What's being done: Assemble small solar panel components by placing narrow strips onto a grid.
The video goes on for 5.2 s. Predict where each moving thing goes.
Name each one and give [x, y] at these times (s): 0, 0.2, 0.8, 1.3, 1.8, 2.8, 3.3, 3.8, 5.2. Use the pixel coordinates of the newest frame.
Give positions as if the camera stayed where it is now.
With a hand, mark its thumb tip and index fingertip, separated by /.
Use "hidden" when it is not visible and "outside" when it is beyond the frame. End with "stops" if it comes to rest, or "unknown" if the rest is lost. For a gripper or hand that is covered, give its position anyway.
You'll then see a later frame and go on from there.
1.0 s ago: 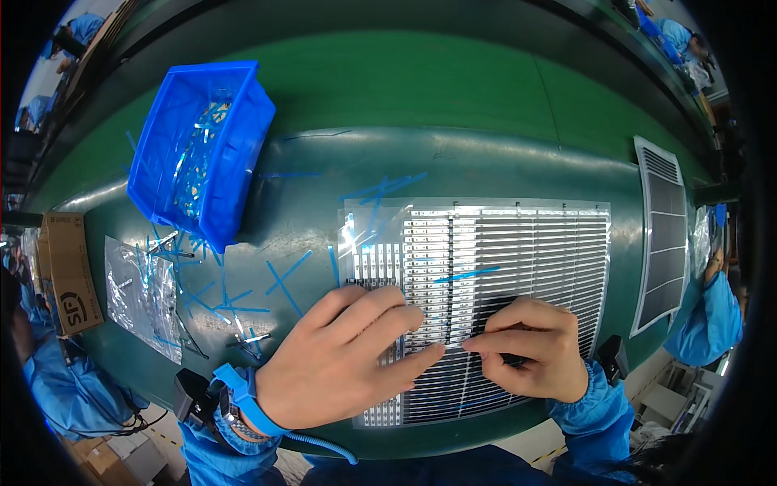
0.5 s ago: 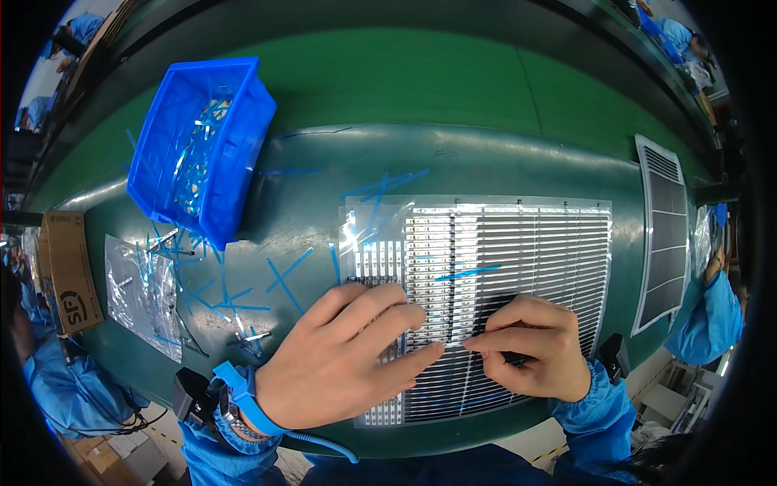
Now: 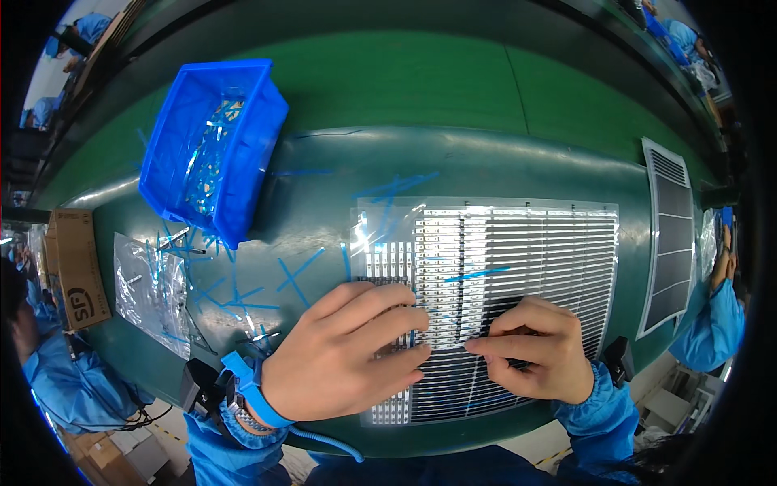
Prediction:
narrow strip with blue backing: [203, 346] [203, 346] hidden hidden [258, 369] [215, 370] [354, 348] [486, 305] [489, 349]
left hand: [410, 380]/[425, 354] [413, 380]/[425, 354] [413, 369]/[422, 349] [384, 386]/[380, 371] [242, 383]/[238, 369] [200, 383]/[194, 378] [338, 429]/[321, 433] [473, 318]/[472, 304] [477, 378]/[480, 371]
right hand: [491, 355]/[473, 347] [491, 356]/[473, 348] [483, 357]/[471, 347] [491, 331]/[484, 313] [490, 327]/[482, 315] [498, 318]/[494, 304] [516, 301]/[512, 291] [498, 312]/[495, 296] [487, 339]/[478, 338]

